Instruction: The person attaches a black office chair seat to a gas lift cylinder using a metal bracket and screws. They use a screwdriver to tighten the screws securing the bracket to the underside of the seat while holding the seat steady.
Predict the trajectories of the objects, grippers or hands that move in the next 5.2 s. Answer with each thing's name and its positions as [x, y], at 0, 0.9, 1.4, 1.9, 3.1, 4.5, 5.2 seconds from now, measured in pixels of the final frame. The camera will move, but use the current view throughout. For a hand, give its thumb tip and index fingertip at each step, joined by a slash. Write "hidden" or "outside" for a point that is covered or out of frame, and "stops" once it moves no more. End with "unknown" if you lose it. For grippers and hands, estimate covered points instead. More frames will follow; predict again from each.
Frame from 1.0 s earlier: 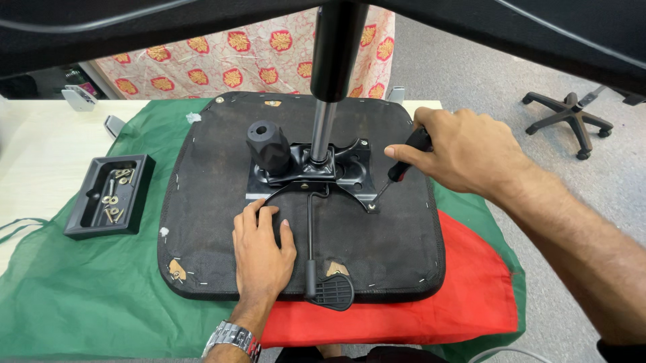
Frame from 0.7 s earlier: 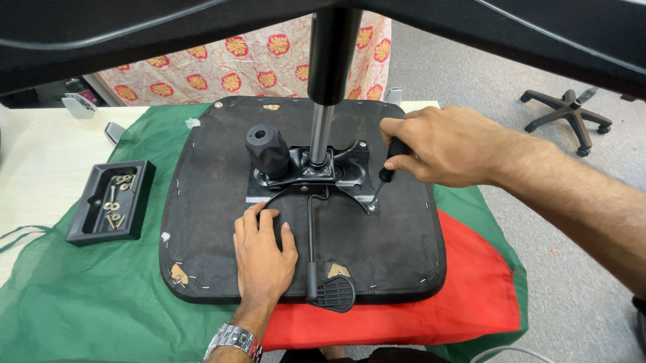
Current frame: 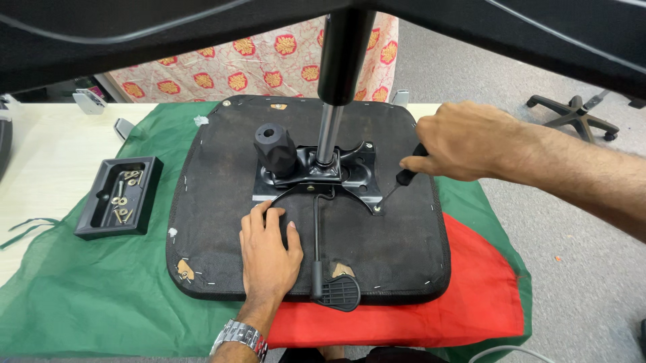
right hand: [406, 167]/[451, 156] [401, 180]/[440, 173] [404, 191]/[384, 165] [413, 183]/[410, 168] [415, 183]/[407, 154] [409, 168]/[411, 147] [403, 170]/[401, 141]

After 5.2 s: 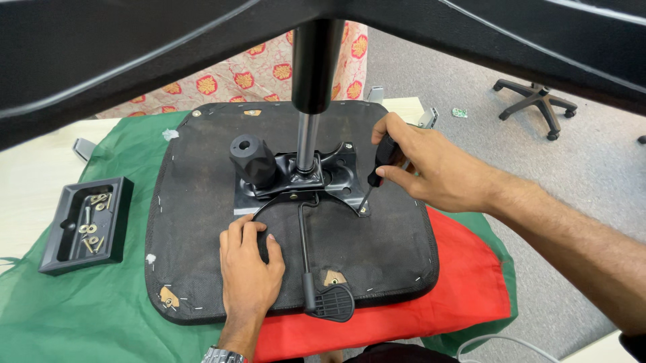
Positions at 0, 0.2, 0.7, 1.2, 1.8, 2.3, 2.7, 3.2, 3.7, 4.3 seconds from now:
black-handled screwdriver: [380, 167] [379, 167] [383, 163] [380, 162] [396, 152] [389, 165] [384, 173] [372, 172] [377, 174] [370, 181]
right hand: [381, 173]/[377, 143] [378, 168]/[379, 140] [384, 164]/[379, 136] [383, 166]/[383, 134] [397, 153]/[404, 120] [391, 168]/[395, 134] [384, 184]/[384, 154] [370, 180]/[373, 158] [372, 185]/[378, 157] [370, 189]/[367, 165]

